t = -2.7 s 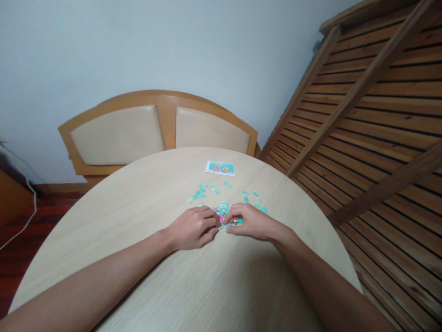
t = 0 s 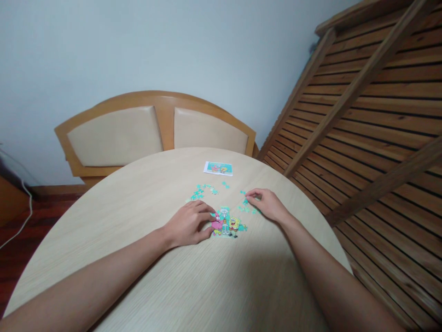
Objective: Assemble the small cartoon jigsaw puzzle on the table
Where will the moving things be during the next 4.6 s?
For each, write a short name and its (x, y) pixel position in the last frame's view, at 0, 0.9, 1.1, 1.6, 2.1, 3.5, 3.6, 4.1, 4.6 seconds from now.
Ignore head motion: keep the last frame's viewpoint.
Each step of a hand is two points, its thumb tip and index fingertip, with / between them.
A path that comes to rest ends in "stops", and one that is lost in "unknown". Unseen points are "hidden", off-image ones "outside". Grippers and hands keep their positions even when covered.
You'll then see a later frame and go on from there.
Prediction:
partly assembled cartoon jigsaw puzzle: (225, 224) (226, 225) (226, 226) (227, 227) (231, 232) (230, 234) (230, 234) (227, 230) (226, 228)
small turquoise jigsaw piece: hidden (243, 209) (240, 211) (240, 211) (229, 210) (224, 218) (223, 219) hidden hidden
left hand: (214, 229)/(219, 223) (215, 235)/(221, 232) (214, 235)/(220, 232) (215, 236)/(223, 235) (216, 238)/(227, 238) (216, 241)/(225, 239) (215, 241)/(225, 240) (216, 235)/(224, 226) (216, 228)/(222, 219)
right hand: (247, 198)/(245, 198) (245, 211)/(244, 210) (245, 213)/(240, 210) (243, 214)/(242, 210) (229, 208)/(228, 209) (225, 218)/(224, 219) (225, 220)/(222, 219) (242, 206)/(239, 207) (236, 202)/(228, 195)

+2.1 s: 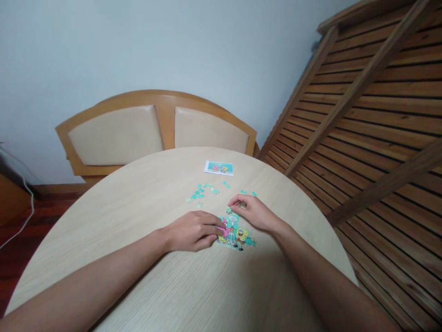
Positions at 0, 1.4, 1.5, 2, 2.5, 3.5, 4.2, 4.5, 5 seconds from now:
partly assembled cartoon jigsaw puzzle: (231, 231) (230, 234) (230, 234) (227, 229) (227, 228) (226, 227) (221, 221) (218, 219) (216, 215)
small turquoise jigsaw piece: (229, 209) (225, 217) (224, 219) hidden hidden hidden hidden hidden hidden
left hand: (216, 237)/(228, 238) (216, 240)/(225, 239) (216, 241)/(225, 239) (216, 235)/(224, 226) (216, 227)/(222, 218) (200, 203)/(202, 198) (218, 233)/(227, 230) (218, 231)/(226, 225) (217, 228)/(225, 222)
right hand: (230, 207)/(228, 208) (226, 218)/(225, 218) (225, 219)/(222, 219) (243, 205)/(240, 207) (237, 201)/(229, 195) (245, 196)/(240, 194) (238, 200)/(235, 197) (238, 200)/(236, 200) (233, 203)/(233, 200)

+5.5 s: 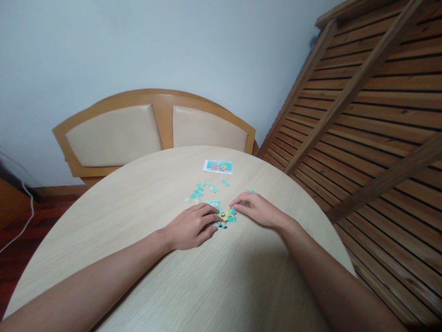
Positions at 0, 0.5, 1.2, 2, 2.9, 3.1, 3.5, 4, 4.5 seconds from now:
small green jigsaw piece: hidden hidden hidden hidden hidden hidden (251, 204) (250, 205) (237, 200)
left hand: (217, 228)/(224, 223) (217, 228)/(224, 222) (217, 229)/(225, 223) (217, 229)/(225, 223) (217, 229)/(226, 223) (217, 230)/(227, 223) (217, 232)/(225, 226) (202, 212)/(211, 208) (208, 209)/(212, 205)
right hand: (233, 206)/(228, 208) (231, 209)/(228, 211) (232, 213)/(229, 210) (232, 215)/(231, 211) (256, 205)/(260, 205) (253, 202)/(257, 205) (253, 205)/(253, 203) (253, 207)/(251, 204) (239, 204)/(236, 201)

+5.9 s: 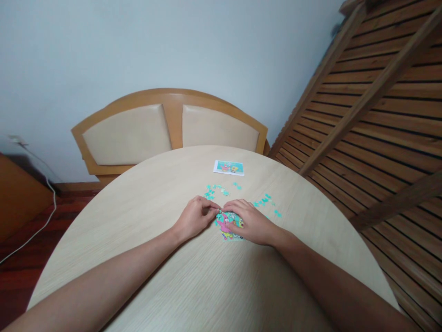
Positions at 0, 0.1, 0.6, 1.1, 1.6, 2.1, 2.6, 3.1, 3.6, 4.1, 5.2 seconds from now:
small pale green jigsaw piece: hidden hidden hidden hidden hidden hidden hidden hidden hidden (248, 203) (227, 213)
left hand: (218, 210)/(221, 209) (218, 210)/(222, 210) (217, 212)/(222, 212) (218, 213)/(221, 212) (215, 206)/(216, 203) (215, 209)/(219, 200) (217, 210)/(221, 201) (220, 217)/(228, 204) (224, 227)/(233, 221) (223, 222)/(230, 218) (224, 212)/(225, 215)
right hand: (227, 224)/(222, 213) (227, 224)/(222, 214) (226, 223)/(222, 213) (227, 224)/(221, 213) (227, 224)/(221, 215) (227, 223)/(222, 213) (230, 210)/(229, 193) (229, 215)/(226, 203) (244, 202)/(239, 201) (246, 204)/(245, 202) (226, 215)/(228, 211)

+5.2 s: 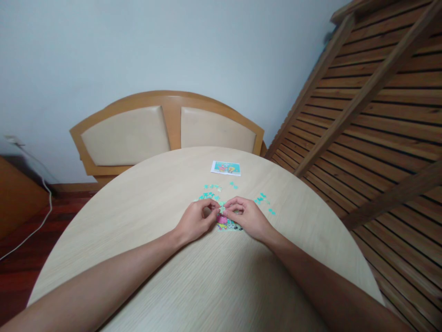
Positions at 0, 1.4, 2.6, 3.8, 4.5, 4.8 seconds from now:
small pale green jigsaw piece: (222, 210) (220, 223) (217, 226) stops
left hand: (220, 210)/(221, 212) (217, 219)/(220, 223) (218, 216)/(218, 207) (210, 207)/(212, 205) (209, 206)/(213, 203) (205, 204)/(210, 202)
right hand: (221, 212)/(224, 208) (227, 224)/(224, 217) (226, 224)/(223, 217) (228, 225)/(224, 219) (233, 215)/(230, 210) (259, 196)/(258, 194)

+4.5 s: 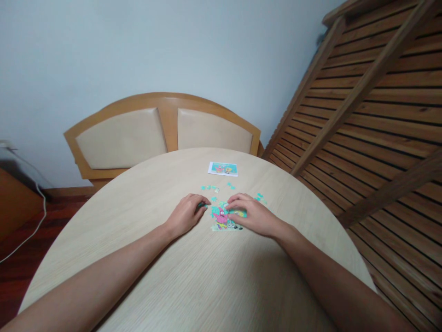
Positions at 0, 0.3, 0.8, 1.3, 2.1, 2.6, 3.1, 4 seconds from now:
small turquoise jigsaw piece: hidden (249, 209) (249, 209) (249, 209) (250, 208) (247, 207) (242, 209) (240, 211)
left hand: (206, 207)/(210, 204) (202, 206)/(207, 203) (198, 203)/(202, 199) (201, 205)/(204, 201) (216, 228)/(227, 224) stops
right hand: (230, 215)/(227, 211) (256, 196)/(255, 194) (255, 199)/(257, 194) (255, 202)/(256, 192) (251, 210)/(252, 208) (247, 207)/(247, 207) (242, 205)/(238, 205) (244, 210)/(235, 202)

